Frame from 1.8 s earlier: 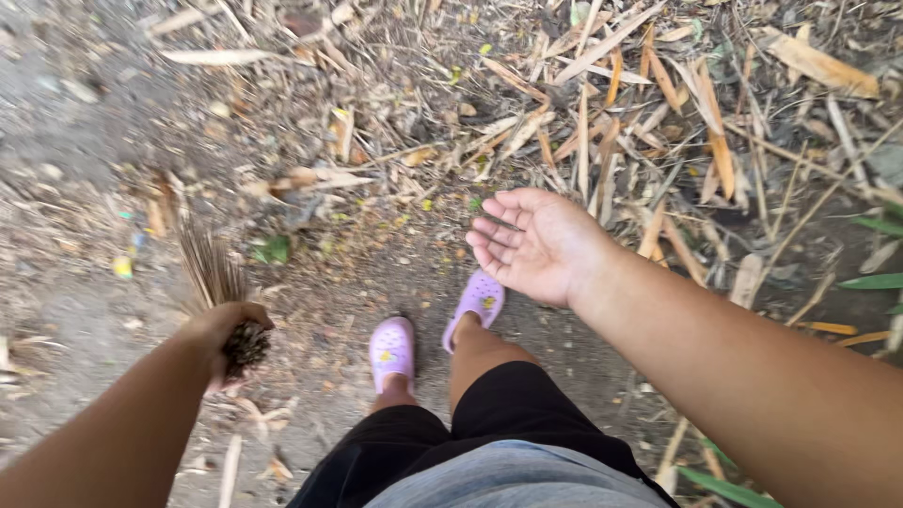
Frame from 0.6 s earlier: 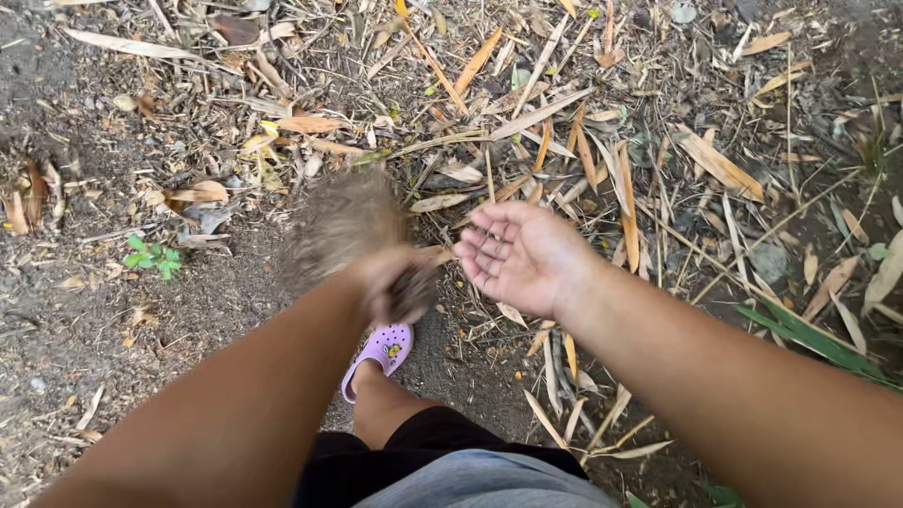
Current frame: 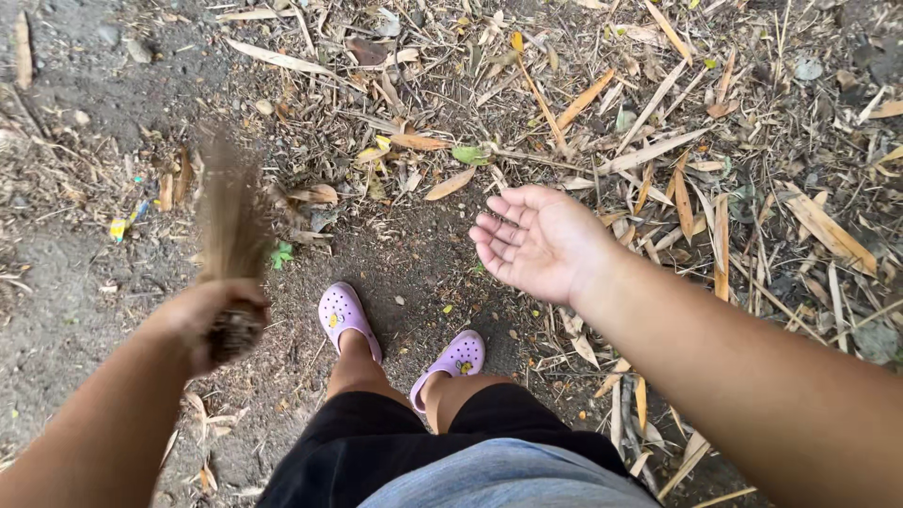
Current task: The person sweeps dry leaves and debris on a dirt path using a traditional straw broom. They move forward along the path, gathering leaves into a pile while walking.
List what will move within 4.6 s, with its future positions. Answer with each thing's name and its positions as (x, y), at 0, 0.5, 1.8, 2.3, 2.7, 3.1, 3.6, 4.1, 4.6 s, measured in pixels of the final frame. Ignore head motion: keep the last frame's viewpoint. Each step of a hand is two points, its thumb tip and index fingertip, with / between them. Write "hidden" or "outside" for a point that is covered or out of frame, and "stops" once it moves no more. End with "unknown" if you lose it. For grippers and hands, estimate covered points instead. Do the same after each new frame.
straw broom: (230, 247) (400, 155) (149, 173) (360, 111) (154, 129) (426, 49) (148, 45) (297, 54) outside
left hand: (266, 299)/(248, 283) (371, 232)/(371, 198) (182, 228)/(175, 211) (284, 207)/(310, 160) (180, 191)/(178, 183) (415, 133)/(418, 141) (126, 109)/(142, 90) (301, 111)/(298, 119) outside
right hand: (508, 193)/(491, 204) (425, 162)/(416, 176) (364, 138)/(358, 154) (378, 128)/(370, 143) (355, 53)/(347, 72) (441, 33)/(432, 46) outside/(305, 3) (328, 65)/(323, 80) outside

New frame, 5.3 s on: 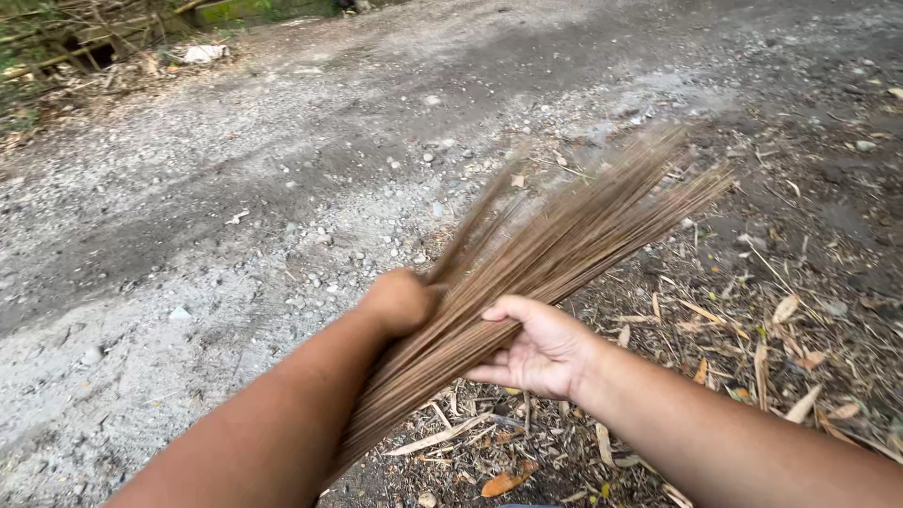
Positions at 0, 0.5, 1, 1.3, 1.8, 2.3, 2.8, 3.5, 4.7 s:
straw broom: (501, 289) (480, 336) (518, 313) (361, 395) (557, 392) (436, 406) (573, 371) (457, 372) (513, 314)
left hand: (445, 290)/(432, 292) (417, 293)/(394, 304) (440, 397)/(444, 322) (375, 434)/(354, 450) (598, 444)/(597, 446) (440, 451)/(417, 438) (582, 406)/(578, 409) (490, 392)/(481, 395) (490, 334)/(492, 322)
right hand: (486, 312)/(476, 316) (505, 334)/(498, 345) (559, 307)/(550, 330) (580, 366)/(580, 377) (622, 391)/(623, 402) (602, 393)/(601, 403) (620, 395)/(619, 402) (574, 380)/(571, 384) (562, 366)/(559, 371)

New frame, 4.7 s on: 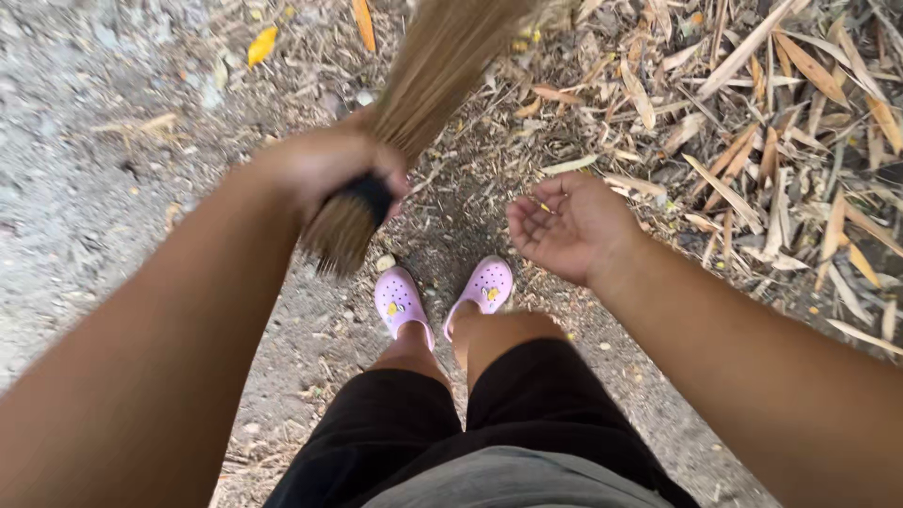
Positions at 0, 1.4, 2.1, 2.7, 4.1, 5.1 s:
straw broom: (420, 99) (519, 174) outside outside outside outside
left hand: (397, 181)/(379, 122) (554, 212)/(538, 212) (285, 48)/(286, 61) (400, 7)/(399, 10) outside outside
right hand: (543, 186)/(536, 192) (717, 215)/(697, 220) (600, 52)/(588, 61) outside outside outside

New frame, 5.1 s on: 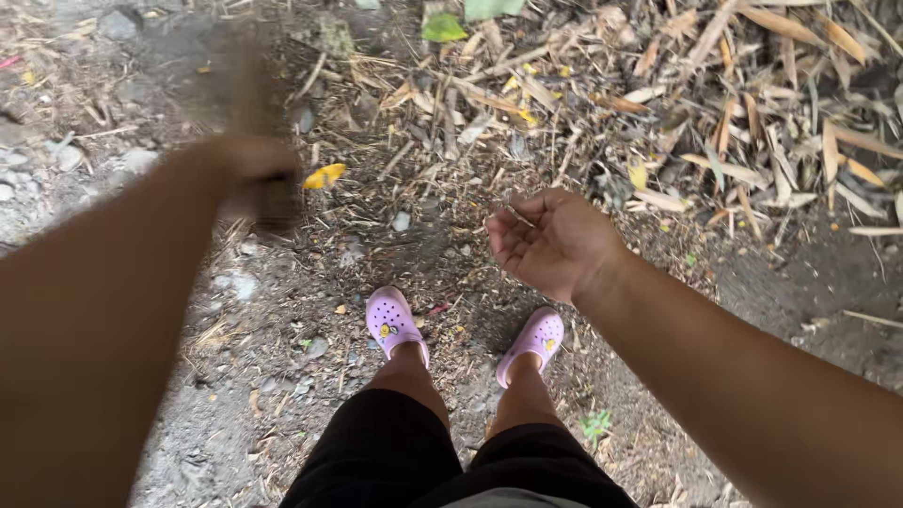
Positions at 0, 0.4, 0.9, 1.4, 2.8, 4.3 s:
straw broom: (265, 127) (418, 115) (421, 219) (423, 217) (766, 169) outside
left hand: (293, 164)/(285, 166) (370, 219)/(378, 131) (472, 255)/(470, 262) (436, 302)/(409, 288) (755, 211)/(745, 217) (469, 62)/(483, 56)
right hand: (521, 201)/(506, 205) (548, 216)/(535, 218) (640, 250)/(622, 249) (698, 259)/(673, 258) (788, 263)/(770, 262) outside

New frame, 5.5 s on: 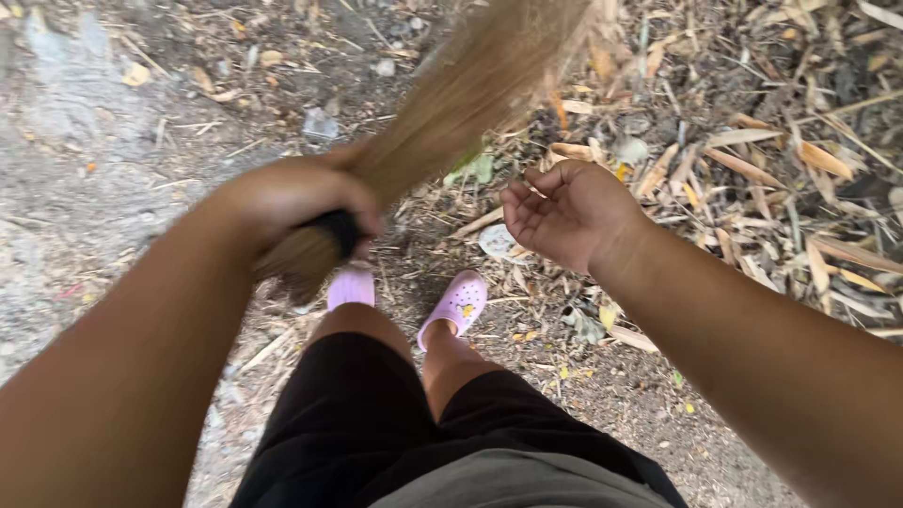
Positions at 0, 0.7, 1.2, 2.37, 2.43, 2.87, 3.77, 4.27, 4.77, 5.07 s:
straw broom: (430, 124) (465, 79) (383, 113) (513, 328) (505, 310) (608, 87) (476, 111) (617, 16) outside outside
left hand: (362, 221)/(369, 177) (470, 129)/(463, 133) (404, 188)/(404, 189) (478, 335)/(470, 339) (486, 320)/(477, 323) (638, 102)/(638, 108) (505, 133)/(500, 134) (575, 49)/(637, 19) (556, 23)/(549, 26) outside
right hand: (538, 183)/(527, 175) (496, 134)/(492, 125) (529, 187)/(529, 169) (501, 332)/(473, 309) (496, 316)/(471, 294) (653, 83)/(632, 68) (511, 111)/(502, 105) outside outside outside

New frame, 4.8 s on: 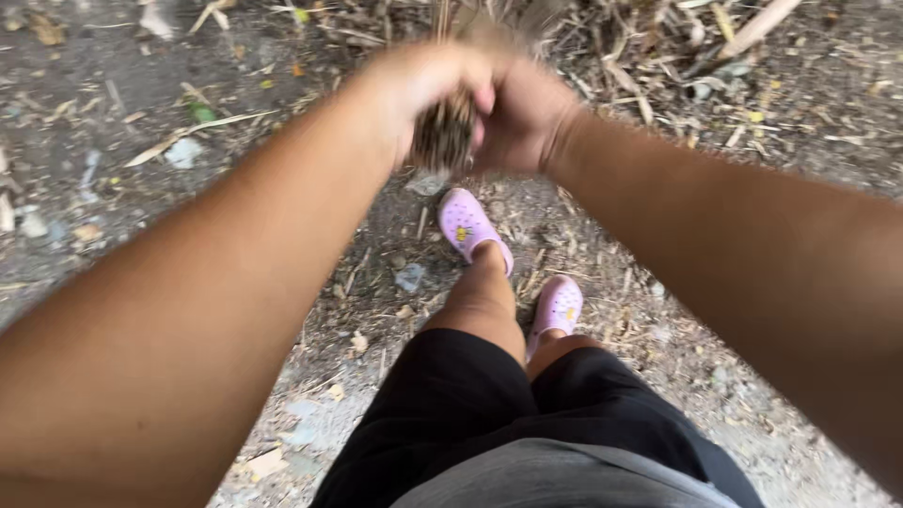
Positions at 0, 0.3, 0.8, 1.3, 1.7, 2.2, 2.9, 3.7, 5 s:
straw broom: (449, 113) (425, 53) (339, 169) (333, 57) (295, 16) (319, 191) outside outside outside
left hand: (485, 101)/(479, 106) (451, 103)/(429, 16) (370, 155)/(370, 155) (319, 166)/(329, 127) (331, 104)/(304, 32) (390, 250)/(374, 234) (802, 99)/outside outside outside
right hand: (455, 71)/(432, 97) (419, 25)/outside (338, 130)/(336, 148) (298, 87)/(293, 100) (285, 21)/(256, 60) (328, 220)/(317, 257) (767, 34)/outside outside outside

